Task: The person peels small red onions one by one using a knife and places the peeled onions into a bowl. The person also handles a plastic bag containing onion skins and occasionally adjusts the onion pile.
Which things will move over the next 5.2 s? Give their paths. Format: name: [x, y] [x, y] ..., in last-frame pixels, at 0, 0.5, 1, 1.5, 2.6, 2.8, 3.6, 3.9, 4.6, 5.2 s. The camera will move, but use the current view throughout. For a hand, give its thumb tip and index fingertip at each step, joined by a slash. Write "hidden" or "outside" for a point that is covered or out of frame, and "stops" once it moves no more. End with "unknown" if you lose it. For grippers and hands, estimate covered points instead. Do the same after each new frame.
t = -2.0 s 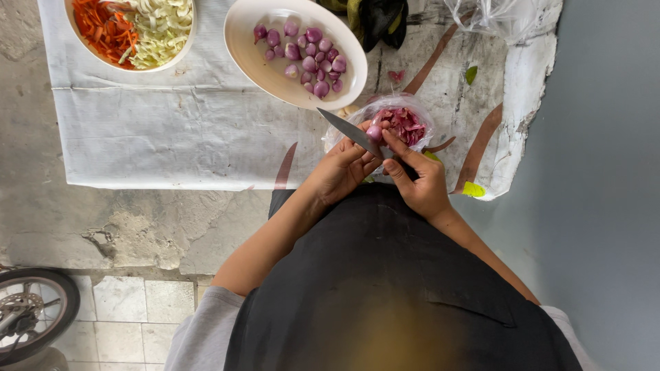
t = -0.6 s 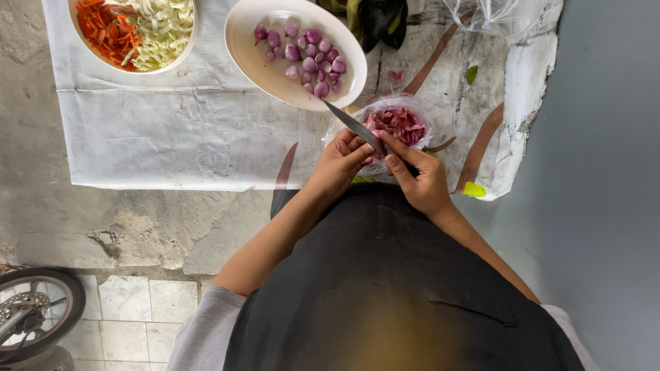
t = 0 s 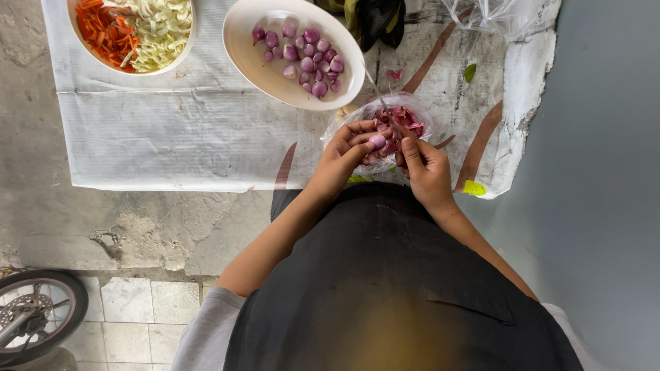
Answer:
kitchen knife: [393, 123] [405, 123] [406, 134] [413, 134] [421, 132] [427, 133] [397, 136] [411, 142] [358, 137] [400, 121]
small red onion: [377, 141] [355, 127] [360, 141] [363, 143] hidden hidden hidden [340, 142] [333, 130] [299, 88]
left hand: [370, 142]/[374, 124] [346, 126]/[358, 112] [362, 138]/[379, 142] [375, 154]/[374, 140] [367, 150]/[368, 147] [378, 138]/[377, 132] [363, 139]/[368, 148] [362, 144]/[369, 145] [351, 131]/[359, 129] [301, 65]/[296, 19]
right hand: [406, 143]/[395, 129] [415, 135]/[396, 133] [390, 156]/[387, 149] [388, 154]/[388, 142] [404, 147]/[404, 143] [406, 148]/[406, 142] [366, 152]/[373, 138] [380, 147]/[380, 141] [362, 158]/[371, 127] [408, 135]/[401, 144]

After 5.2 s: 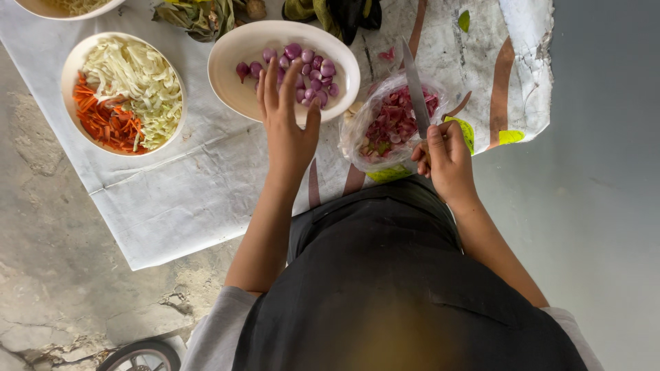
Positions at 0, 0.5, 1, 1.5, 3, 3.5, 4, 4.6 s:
kitchen knife: [422, 116] [440, 129] [442, 123] [441, 122] [391, 152] [396, 160] [400, 144] [416, 124]
small red onion: [318, 119] [278, 95] stops
left hand: [315, 101]/[299, 66] [394, 123]/[406, 105] [405, 119]/[423, 104] [417, 132]/[428, 114] [389, 148]/[394, 136] [391, 156]/[397, 141] [396, 150]/[400, 134] [395, 143]/[400, 120]
right hand: [434, 126]/[430, 137] [449, 143]/[442, 147] [450, 138]/[443, 139] [450, 139]/[443, 137] [402, 168]/[404, 136] [410, 177]/[407, 145] [414, 161]/[414, 137] [435, 134]/[418, 158]

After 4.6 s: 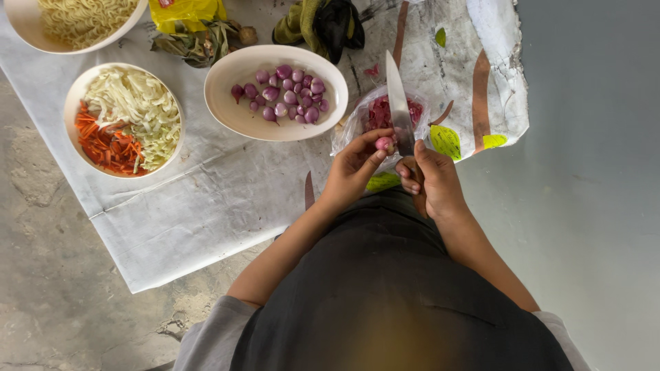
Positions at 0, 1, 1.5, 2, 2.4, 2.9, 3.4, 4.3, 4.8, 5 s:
kitchen knife: [404, 134] [422, 117] [380, 151] [384, 145] [413, 131] [378, 152] [392, 145] [392, 131] [390, 121] [395, 100]
small red onion: [384, 144] [381, 139] [377, 147] [373, 146] [378, 149] [375, 144] [375, 145] [376, 139] [380, 127] [380, 123]
left hand: [384, 154]/[388, 132] [371, 147]/[378, 126] [376, 154]/[382, 135] [373, 150]/[375, 139] [375, 151]/[384, 138] [372, 155]/[376, 139] [374, 149]/[378, 138] [373, 145]/[371, 123] [379, 132]/[376, 119] [375, 130]/[374, 116]
right hand: [423, 143]/[408, 167] [432, 130]/[415, 121] [394, 166]/[389, 136] [394, 158]/[389, 141] [422, 139]/[408, 130] [393, 166]/[385, 141] [408, 156]/[394, 139] [411, 145]/[396, 129] [404, 128]/[391, 118] [410, 103]/[399, 115]

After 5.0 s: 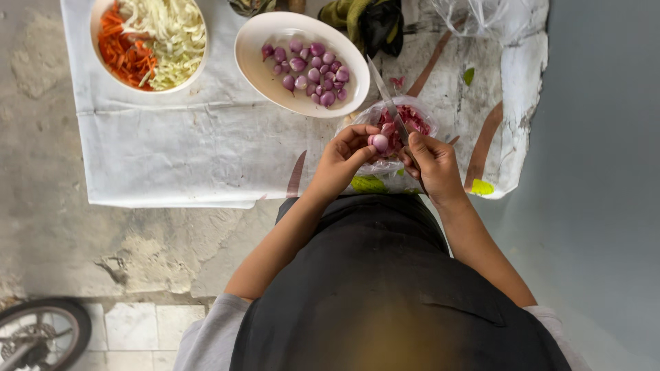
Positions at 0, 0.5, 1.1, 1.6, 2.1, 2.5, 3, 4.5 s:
kitchen knife: [400, 126] [391, 120] [371, 143] [367, 138] [374, 134] [381, 136] [383, 132] [394, 122]
small red onion: [379, 142] [371, 145] [370, 142] [363, 136] [365, 132] [368, 130] [369, 133] [298, 60]
left hand: [372, 148]/[376, 133] [372, 148]/[371, 133] [367, 149]/[369, 129] [359, 143]/[364, 124] [362, 139]/[364, 123] [366, 134]/[369, 119] [362, 137]/[370, 118] [365, 142]/[359, 121]
right hand: [413, 135]/[399, 141] [408, 127]/[392, 125] [391, 159]/[384, 137] [382, 153]/[375, 131] [384, 150]/[379, 128] [390, 149]/[383, 129] [399, 141]/[385, 160] [414, 132]/[403, 158]

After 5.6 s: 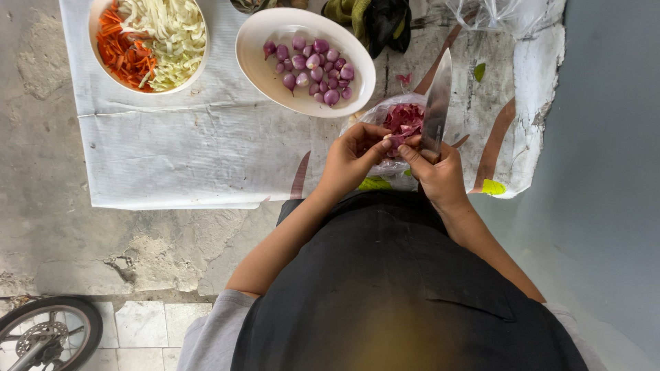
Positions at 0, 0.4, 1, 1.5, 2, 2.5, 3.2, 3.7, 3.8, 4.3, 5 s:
kitchen knife: [432, 131] [422, 129] [428, 121] [434, 121] [417, 130] [380, 139] [419, 121] [439, 124] [440, 126] [443, 132] [414, 155]
small red onion: [393, 141] [390, 146] [389, 147] [377, 132] [381, 131] [380, 134] [361, 110] [333, 47] stops
left hand: [386, 143]/[388, 136] [381, 140]/[394, 138] [385, 149]/[393, 130] [368, 136]/[378, 120] [371, 137]/[381, 122] [376, 143]/[383, 125] [362, 118]/[359, 95] [388, 148]/[406, 133] [388, 142]/[405, 121] [406, 150]/[416, 138] [371, 182]/[373, 164]
right hand: [403, 148]/[403, 148] [401, 149]/[401, 146] [407, 142]/[406, 144] [410, 136]/[417, 141] [396, 151]/[408, 133] [389, 158]/[393, 130] [428, 134]/[416, 134] [448, 133]/[444, 136] [449, 137]/[445, 140] [458, 140]/[449, 145] [407, 168]/[412, 168]

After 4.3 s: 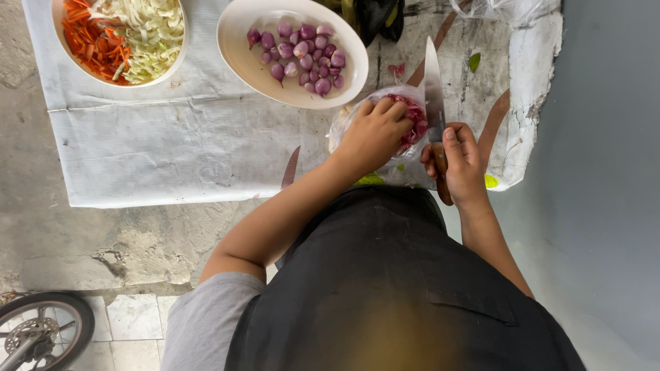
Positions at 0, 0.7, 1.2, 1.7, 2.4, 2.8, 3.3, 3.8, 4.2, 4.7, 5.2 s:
kitchen knife: [435, 120] [406, 144] [408, 134] [408, 129] [378, 148] [379, 140] [394, 136] [389, 146] [404, 114] [370, 138] [369, 140]
small red onion: hidden hidden hidden [375, 133] [379, 142] [380, 146] [382, 137] [376, 139] [375, 139] [372, 137] [371, 135]
left hand: [398, 138]/[407, 127] [362, 173]/[364, 153] [370, 159]/[378, 154] [375, 138]/[378, 127] [372, 153]/[376, 134] [381, 151]/[379, 141] [370, 141]/[380, 125] [364, 138]/[373, 134] [362, 142]/[371, 122] [365, 146]/[370, 124] [367, 147]/[370, 123]
right hand: [450, 129]/[441, 134] [398, 157]/[404, 157] [403, 151]/[414, 135] [421, 142]/[407, 130] [387, 166]/[386, 136] [392, 155]/[387, 136] [409, 143]/[388, 142] [396, 153]/[382, 145] [415, 126]/[404, 147] [381, 153]/[379, 125] [380, 155]/[380, 128]

